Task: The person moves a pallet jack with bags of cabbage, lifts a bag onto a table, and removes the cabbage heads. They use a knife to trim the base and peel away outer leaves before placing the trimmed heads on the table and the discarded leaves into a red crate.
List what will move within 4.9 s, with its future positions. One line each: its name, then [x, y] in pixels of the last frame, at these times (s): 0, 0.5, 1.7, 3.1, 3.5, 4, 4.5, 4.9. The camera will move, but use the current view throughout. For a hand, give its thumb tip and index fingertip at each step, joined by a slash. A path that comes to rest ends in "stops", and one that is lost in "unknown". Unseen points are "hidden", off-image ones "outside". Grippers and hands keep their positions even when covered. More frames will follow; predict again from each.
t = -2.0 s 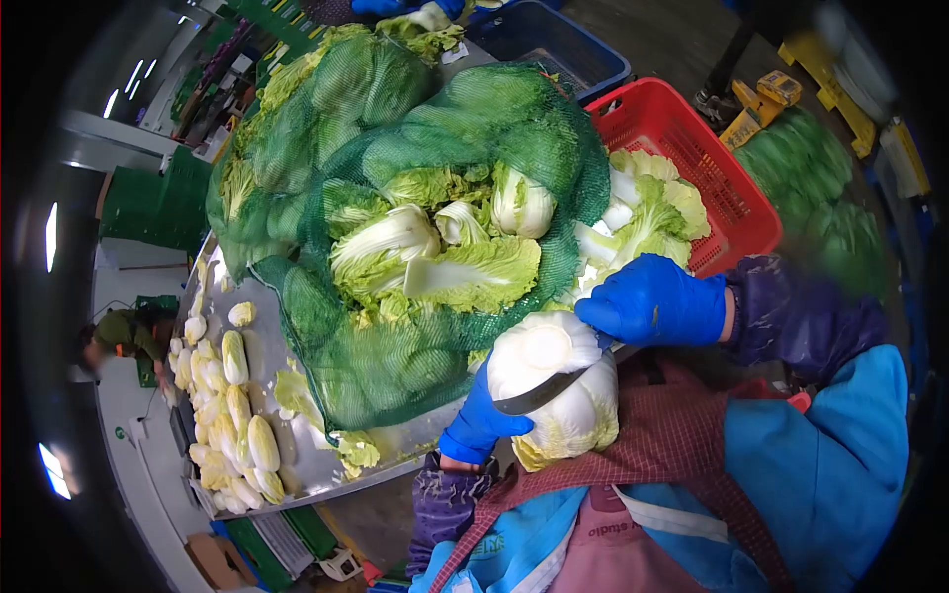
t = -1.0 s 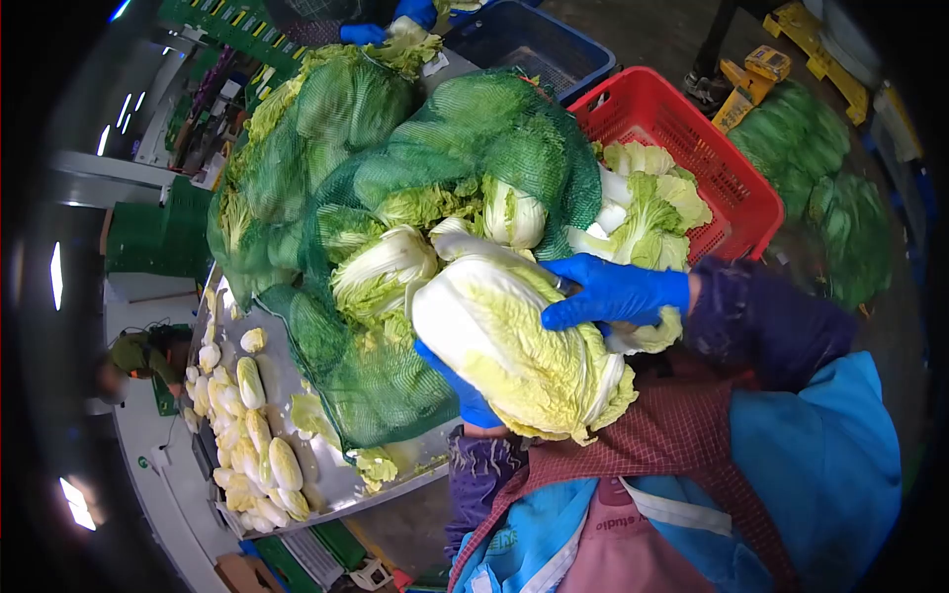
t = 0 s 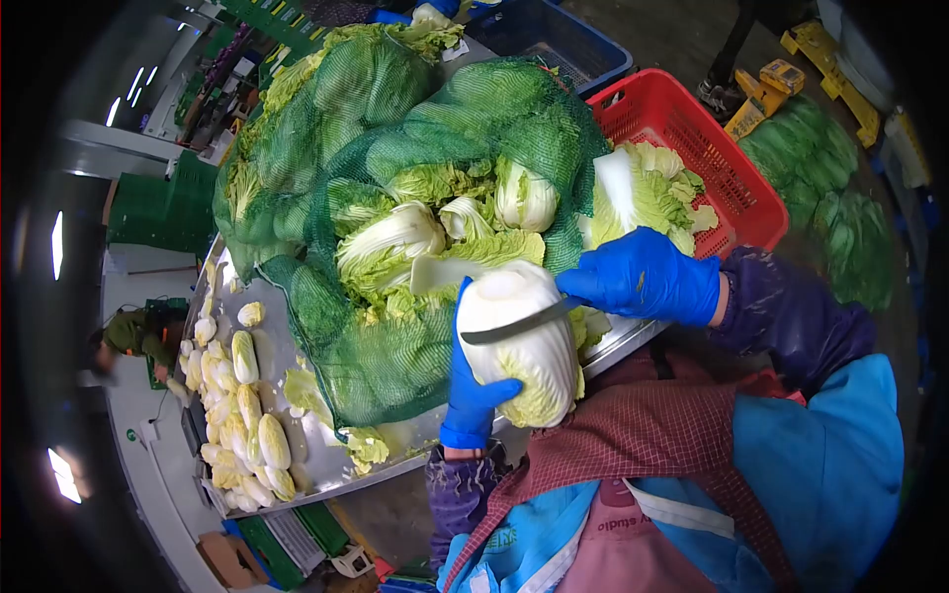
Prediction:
curved knife: [528, 322] [582, 283] [534, 234] [456, 264] [421, 283] [420, 307] [411, 278] [399, 290]
napa cabbage head: [519, 341] [542, 354] [515, 315] [463, 340] [436, 343] [410, 337] [415, 347] [420, 359]
left hand: [517, 382]/[476, 315] [553, 398]/[491, 307] [449, 328]/[480, 298] [440, 368]/[433, 309] [415, 370]/[404, 316] [360, 353]/[397, 306] [367, 372]/[399, 335] [388, 376]/[414, 344]
right hand: [591, 299]/[576, 287] [607, 292]/[594, 262] [550, 320]/[526, 250] [453, 340]/[460, 282] [448, 365]/[441, 304] [438, 380]/[422, 307] [434, 348]/[413, 291] [436, 350]/[402, 292]

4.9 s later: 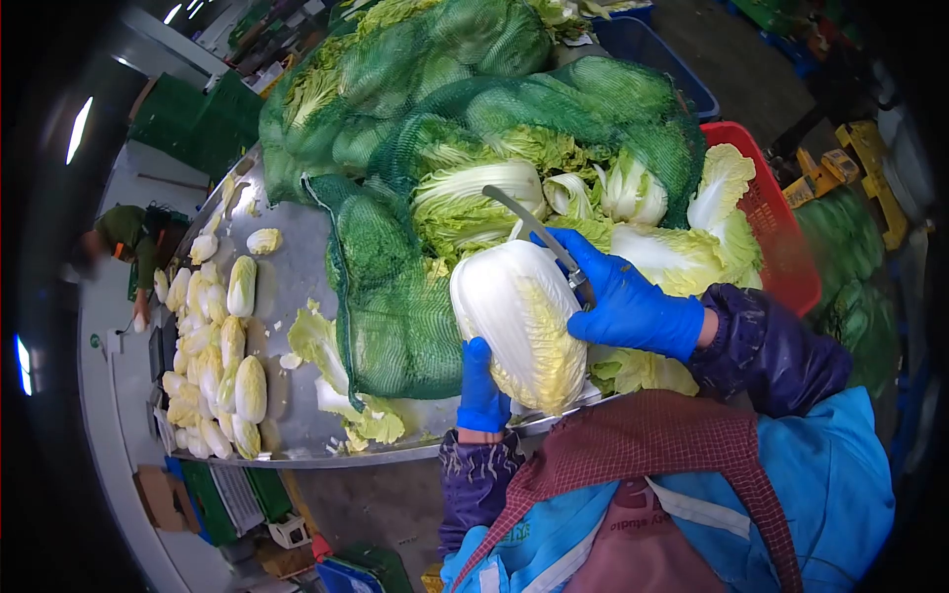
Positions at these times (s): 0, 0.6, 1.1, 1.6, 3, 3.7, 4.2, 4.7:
curved knife: [543, 234] [535, 226] [575, 193] [588, 331] [699, 191] [673, 329] [653, 286] [650, 285]
napa cabbage head: [519, 326] [530, 335] [365, 306] [233, 303] [256, 309] stops
napa cabbage head: [633, 190] [633, 190] [633, 190] [633, 190] [595, 221] [621, 325] [619, 327] [628, 327]
left hand: [475, 338]/[496, 311] [499, 353]/[494, 310] [299, 339]/[326, 295] [221, 347]/[231, 336] [579, 213]/[580, 207] [643, 352]/[597, 258] [643, 333]/[604, 269] [654, 341]/[627, 274]
right hand: [568, 315]/[543, 238] [572, 317]/[534, 242] [616, 296]/[568, 246] [622, 342]/[606, 330] [688, 229]/[680, 203] [669, 298]/[647, 293] [671, 314]/[668, 316] [663, 306]/[662, 304]

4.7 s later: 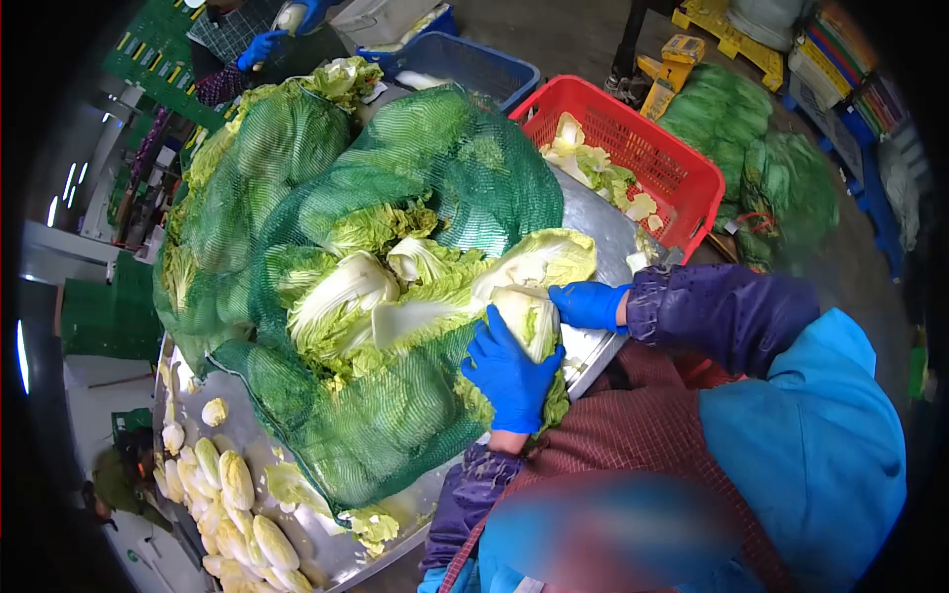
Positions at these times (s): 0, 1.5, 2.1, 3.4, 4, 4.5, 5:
curved knife: [531, 292] [497, 264] [521, 290] [560, 225] [444, 271] [441, 372] [476, 319]
napa cabbage head: [522, 348] [453, 340] [463, 324] [465, 204] [438, 335] [436, 403] [435, 407]
left hand: [552, 348]/[486, 308] [426, 343]/[401, 309] [485, 315]/[421, 291] [473, 226]/[487, 178] [390, 356]/[401, 322] [462, 409]/[411, 366] [477, 423]/[415, 376]
right hand: [552, 305]/[554, 302] [519, 292]/[516, 277] [529, 331]/[516, 298] [559, 263]/[550, 253] [476, 342]/[454, 271] [493, 345]/[455, 344] [501, 325]/[475, 291]

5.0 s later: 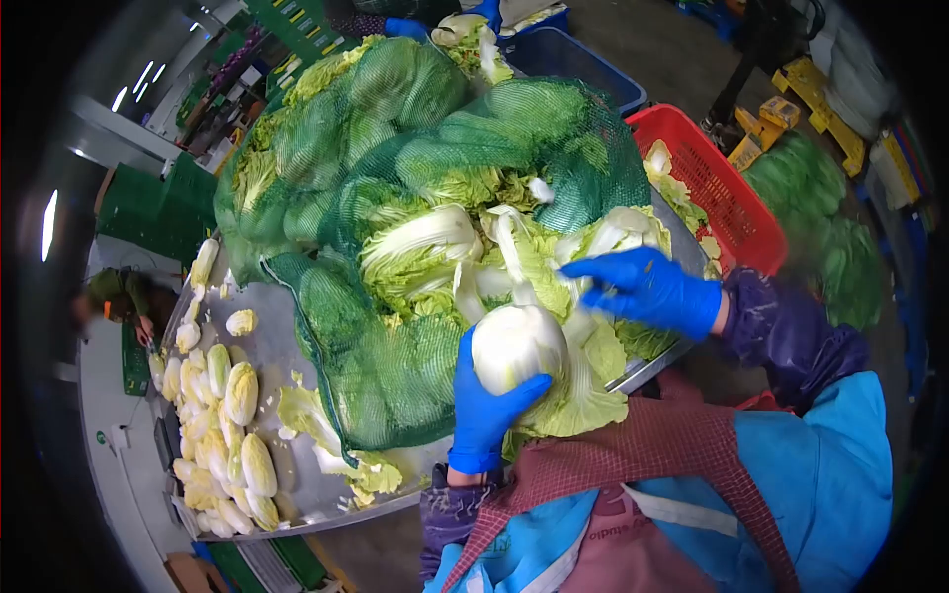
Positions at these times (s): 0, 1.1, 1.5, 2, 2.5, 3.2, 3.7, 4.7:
curved knife: [571, 289] [561, 261] [558, 250] [568, 237] [579, 223] [547, 245] [563, 242] [533, 259]
napa cabbage head: [520, 356] [454, 309] [456, 294] [483, 288] [494, 296] [519, 322] [506, 334] [472, 330]
left hand: [548, 384]/[495, 328] [447, 326]/[404, 298] [391, 325]/[405, 285] [428, 312]/[446, 274] [459, 315]/[447, 287] [532, 335]/[466, 282] [436, 335]/[492, 273] [404, 347]/[435, 299]
right hand: [593, 301]/[577, 264] [575, 306]/[557, 233] [573, 299]/[559, 271] [570, 324]/[538, 277] [591, 278]/[577, 276] [566, 314]/[537, 237] [570, 299]/[558, 256] [552, 350]/[537, 334]

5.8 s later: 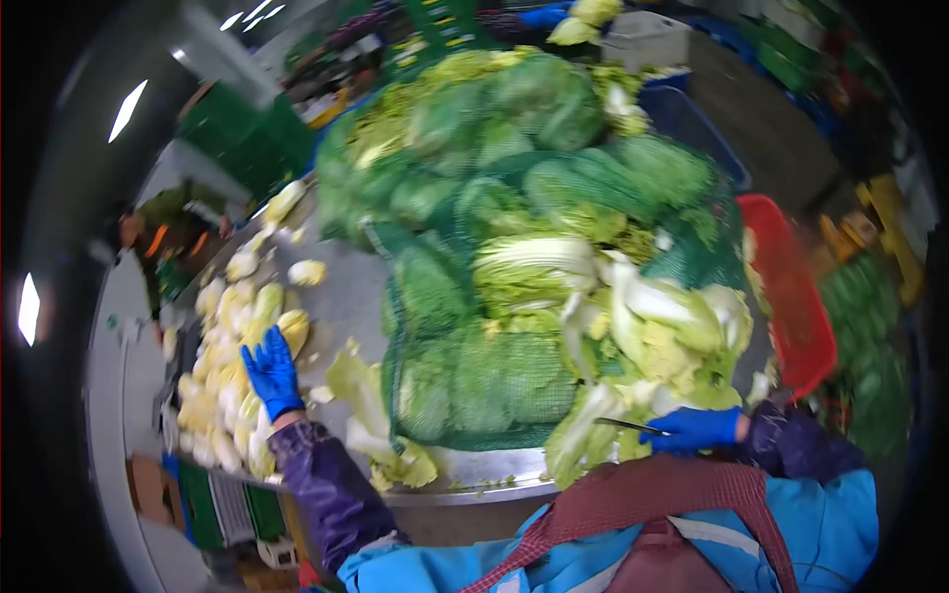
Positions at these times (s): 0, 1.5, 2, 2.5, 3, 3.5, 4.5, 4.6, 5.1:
curved knife: [635, 427] [598, 262] [719, 271] [726, 343] [696, 324] [694, 318] [686, 299] [660, 326] [722, 372]
napa cabbage head: [535, 273] [540, 279] [689, 330] [675, 337] [662, 328] [694, 340] [676, 331] [662, 332] [634, 339]
left hand: [253, 348]/[265, 333] [546, 332]/[541, 284] [681, 389]/[693, 300] [673, 359]/[668, 280] [670, 334]/[656, 277] [695, 373]/[683, 292] [660, 303]/[629, 268] [633, 300]/[601, 273] [620, 332]/[589, 292]
right hand: [655, 447]/[648, 443] [594, 261]/[573, 265] [719, 299]/[702, 300] [725, 378]/[731, 355] [695, 351]/[696, 338] [702, 361]/[696, 335] [694, 351]/[708, 289] [672, 373]/[680, 334] [728, 388]/[724, 379]

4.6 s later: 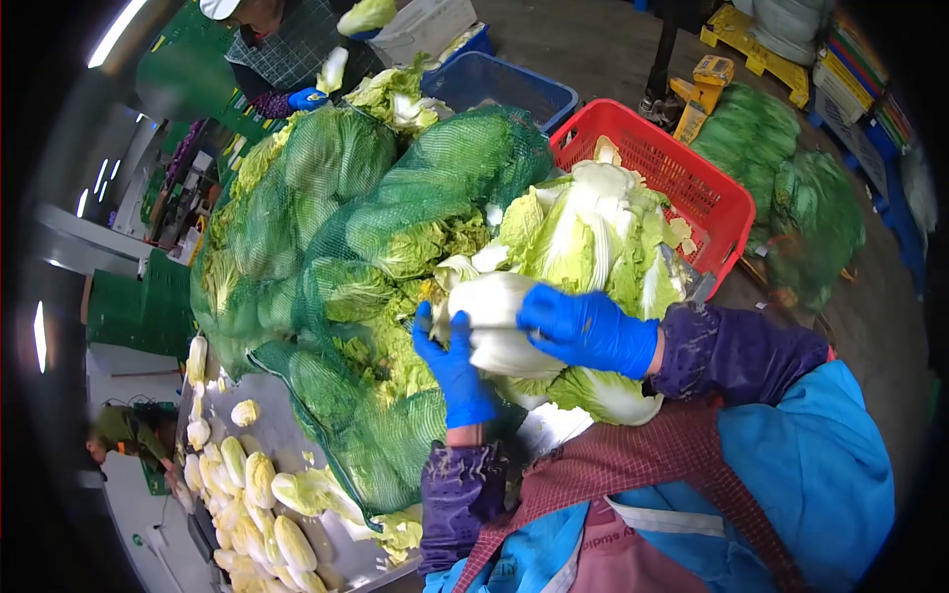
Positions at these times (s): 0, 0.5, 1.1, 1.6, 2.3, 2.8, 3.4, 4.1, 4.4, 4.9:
curved knife: [497, 326] [618, 308] [586, 164] [506, 288] [497, 351] [525, 420] [566, 322] [557, 235] [538, 234] [492, 318]
napa cabbage head: [507, 326] [496, 339] [523, 318] [502, 342] [485, 397] [538, 423] [516, 411] [480, 391] [411, 419] [472, 371]
large green cabbage leaf: hidden hidden [576, 109] [549, 166] stops
left hand: [460, 315]/[424, 304] [472, 346]/[430, 322] [521, 356]/[459, 313] [494, 348]/[469, 337] [497, 436]/[439, 364] [539, 468]/[523, 388] [523, 443]/[485, 382] [418, 417]/[441, 368] [382, 377]/[409, 339] [426, 400]/[431, 369]
right hand: [535, 362]/[524, 320] [631, 321]/[626, 311] [600, 212]/[589, 211] [530, 344]/[516, 301] [559, 341]/[532, 323] [569, 352]/[546, 354] [582, 316]/[567, 297] [567, 297]/[569, 287] [574, 305]/[551, 243] [524, 376]/[502, 321]

